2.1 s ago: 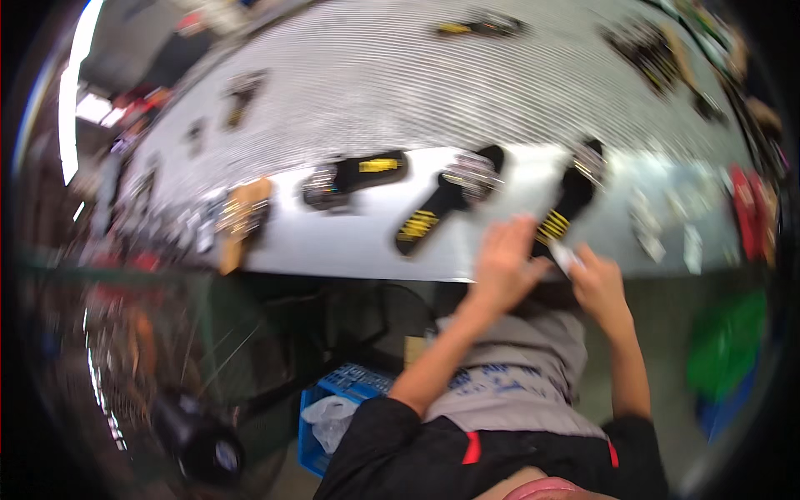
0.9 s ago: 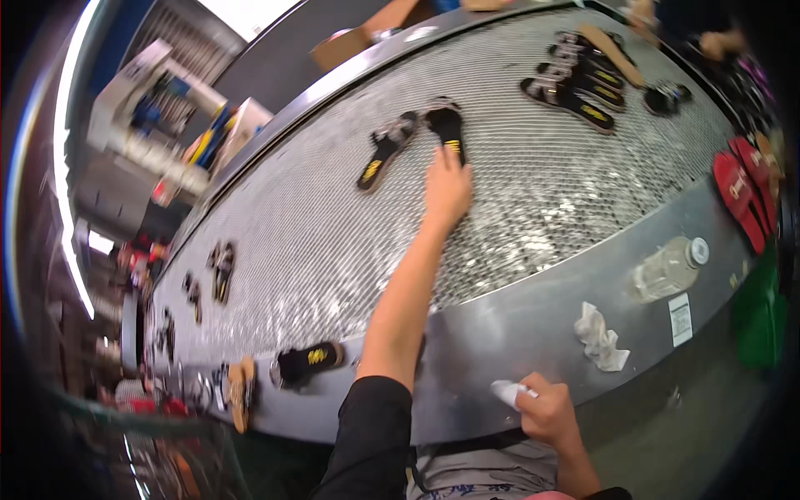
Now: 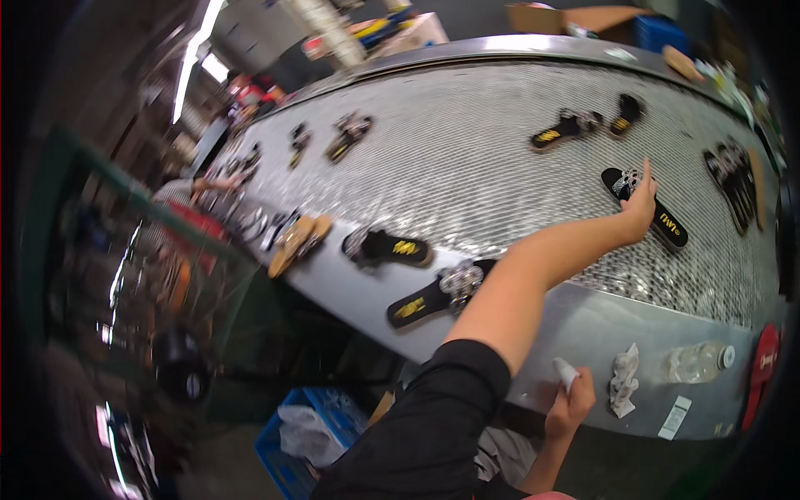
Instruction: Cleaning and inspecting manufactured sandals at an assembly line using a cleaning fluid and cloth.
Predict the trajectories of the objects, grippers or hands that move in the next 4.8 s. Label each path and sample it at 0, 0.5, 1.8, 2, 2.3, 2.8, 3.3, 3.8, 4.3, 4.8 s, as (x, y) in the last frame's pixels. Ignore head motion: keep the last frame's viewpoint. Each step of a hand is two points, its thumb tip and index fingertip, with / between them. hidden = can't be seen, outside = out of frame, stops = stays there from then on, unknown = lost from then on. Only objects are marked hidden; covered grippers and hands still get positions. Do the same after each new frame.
black rhinestone sandal: (645, 207) (560, 306) (522, 320) (522, 320) (522, 320) (522, 320) (517, 337) (491, 357) stops
white cleaning cloth: (566, 374) (589, 366) (568, 480) (563, 479) (593, 485) (578, 482) (554, 442) (542, 325) (565, 343) (514, 374)
clear plastic bottle: (698, 362) (698, 362) (528, 473) (524, 470) (581, 470) (678, 354) (652, 368) stops
left hand: (632, 210)/(636, 202) (580, 283)/(578, 266) (540, 482)/(544, 466) (542, 480)/(539, 468) (560, 494)/(599, 455) (673, 387)/(688, 314) (521, 368)/(521, 352) (485, 392)/(488, 384) (485, 391)/(488, 382) (480, 389)/(483, 380)
right hand: (560, 387)/(558, 370) (581, 369)/(580, 361) (569, 478)/(573, 464) (565, 476)/(567, 464) (592, 485)/(594, 477) (582, 479)/(592, 466) (552, 440)/(561, 425) (553, 351)/(550, 334) (563, 363)/(561, 344) (523, 394)/(520, 382)

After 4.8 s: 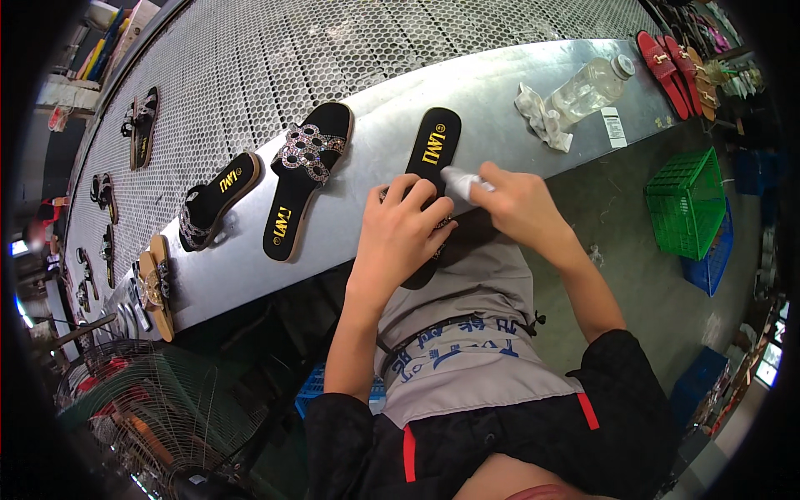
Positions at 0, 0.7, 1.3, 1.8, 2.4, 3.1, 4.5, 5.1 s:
black rhinestone sandal: (425, 190) (414, 196) (407, 204) (385, 211) (385, 218) (389, 218) (398, 219) (396, 204)
white cleaning cloth: (462, 184) (480, 120) (420, 159) (485, 190) (415, 244) (422, 226) (420, 253) (472, 233)
left hand: (448, 223)/(443, 210) (439, 228)/(431, 216) (433, 234)/(424, 220) (396, 224)/(392, 205) (389, 223)/(391, 203) (390, 216)/(393, 202) (394, 215)/(401, 199) (404, 204)/(404, 194)
right hand: (489, 196)/(475, 186) (486, 146)/(473, 134) (458, 155)/(437, 144) (498, 211)/(476, 184) (437, 250)/(415, 243) (441, 242)/(425, 242) (442, 245)/(435, 244) (476, 243)/(464, 238)

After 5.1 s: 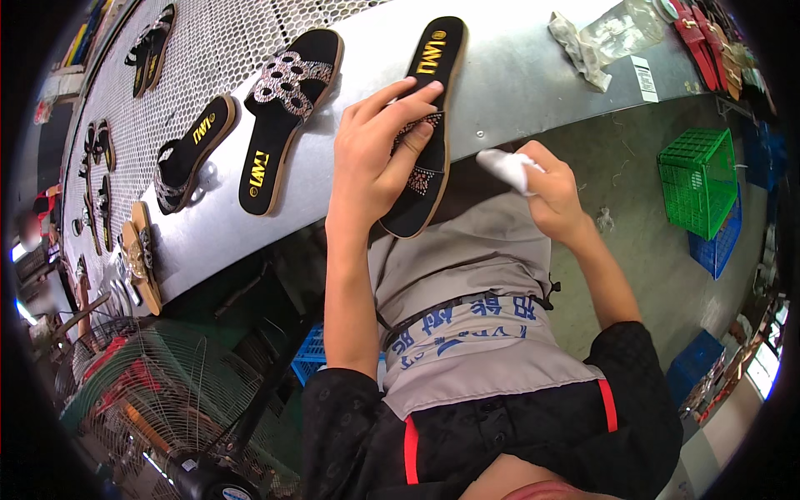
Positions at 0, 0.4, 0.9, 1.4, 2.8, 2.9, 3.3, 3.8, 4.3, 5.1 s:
black rhinestone sandal: (424, 127) (400, 108) (400, 108) (400, 108) (400, 108) (400, 108) (400, 108) (400, 108) (400, 108) (371, 123)
white cleaning cloth: (508, 169) (549, 194) (513, 231) (523, 230) (651, 167) (629, 172) (581, 178) (627, 162) (567, 181) (407, 170)
clear plastic bottle: (625, 27) (625, 27) hidden hidden (593, 182) (570, 197) (526, 220) (626, 66) (587, 43) (587, 43)
left hand: (434, 127)/(434, 115) (509, 161)/(521, 128) (496, 201)/(493, 194) (509, 188)/(503, 191) (600, 215)/(605, 142) (585, 228)/(580, 163) (559, 228)/(537, 183) (634, 102)/(627, 31) (541, 96)/(528, 51) (371, 140)/(351, 149)
right hand: (511, 181)/(498, 174) (547, 205)/(522, 181) (522, 235)/(500, 259) (536, 196)/(505, 197) (650, 168)/(641, 155) (626, 177)/(619, 163) (579, 187)/(570, 172) (620, 162)/(617, 146) (561, 182)/(554, 170) (430, 189)/(412, 167)

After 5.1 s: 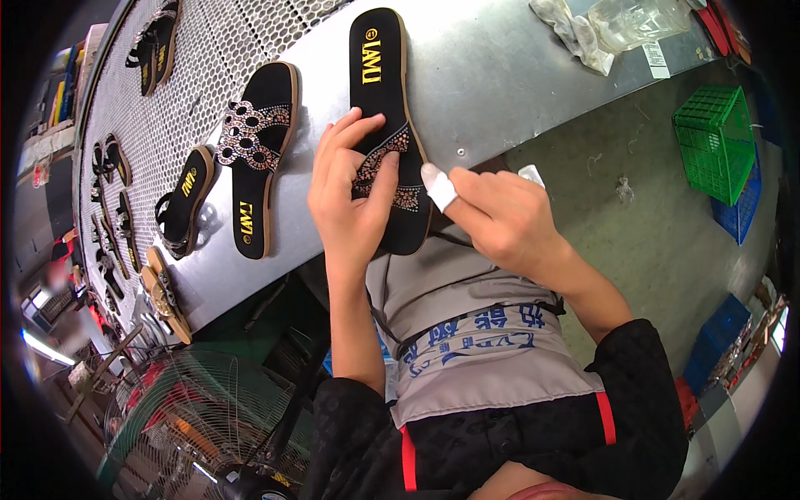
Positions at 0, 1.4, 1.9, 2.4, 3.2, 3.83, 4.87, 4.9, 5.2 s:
black rhinestone sandal: (389, 135) (378, 141) (369, 149) (359, 158) (392, 223) (418, 244) (418, 238) (419, 237) (410, 238)
white cleaning cloth: (440, 189) (430, 199) (452, 181) (412, 201) (446, 235) (469, 268) (483, 286) (486, 289) (483, 279)
left hand: (391, 154)/(368, 170) (387, 168)/(374, 182) (364, 174)/(352, 182) (344, 173)/(336, 177) (405, 242)/(380, 225) (441, 265)/(416, 211) (442, 254)/(414, 202) (443, 255)/(417, 204) (433, 260)/(408, 204)
right hand: (469, 209)/(446, 186) (447, 230)/(444, 220) (458, 204)/(440, 182) (427, 214)/(391, 189) (440, 256)/(429, 243) (470, 282)/(457, 274) (501, 270)/(494, 264) (506, 273)/(498, 267) (497, 276)/(483, 280)

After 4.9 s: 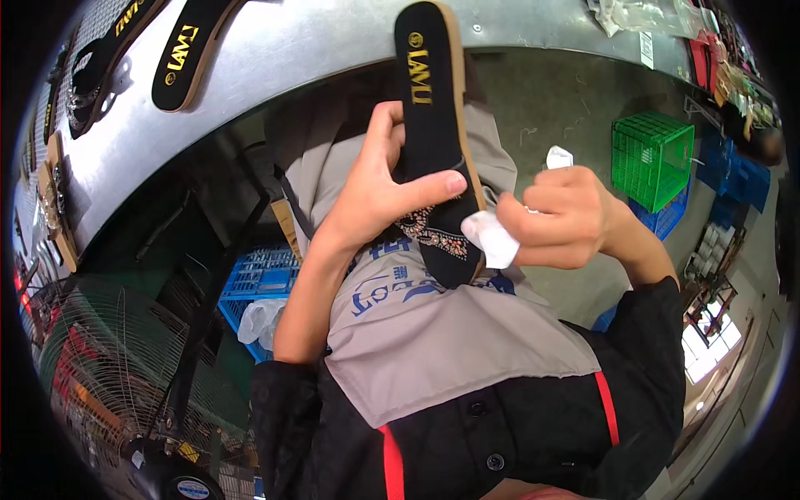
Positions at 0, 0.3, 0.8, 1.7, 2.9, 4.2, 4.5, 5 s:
black rhinestone sandal: (439, 150) (427, 148) (423, 143) (428, 146) (422, 143) (406, 142) (402, 135) (441, 71)
white cleaning cloth: (492, 237) (492, 225) (491, 200) (491, 233) (491, 217) (470, 173) (516, 195) (565, 100)
left hand: (468, 182)/(429, 113) (453, 183)/(415, 111) (442, 174)/(410, 99) (451, 182)/(420, 111) (452, 172)/(417, 100) (438, 165)/(407, 95) (430, 157)/(404, 91) (488, 103)/(431, 44)
right hand: (518, 224)/(519, 215) (507, 225)/(496, 225) (500, 201)/(482, 198) (498, 221)/(482, 230) (500, 217)/(470, 218) (489, 193)/(461, 189) (503, 213)/(483, 203) (549, 120)/(546, 91)

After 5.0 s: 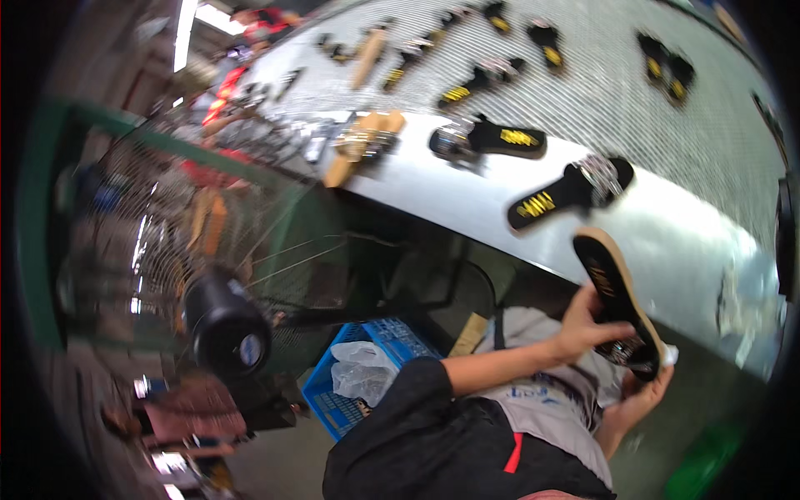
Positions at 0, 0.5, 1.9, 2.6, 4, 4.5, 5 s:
black rhinestone sandal: (619, 304) (675, 231) (603, 214) stops
white cleaning cloth: (669, 356) (672, 330) (621, 340) (563, 309) (542, 307) (541, 299) (675, 378)
left hand: (628, 329)/(623, 287) (676, 242)/(685, 205) (610, 333)/(619, 327) (544, 303)/(554, 292) (534, 289)/(538, 286) (518, 293)/(529, 286) (699, 299)/(715, 279)
right hand: (653, 365)/(662, 347) (692, 315)/(697, 301) (632, 333)/(625, 330) (572, 319)/(569, 315) (548, 296)/(545, 306) (543, 294)/(541, 299) (692, 357)/(713, 327)

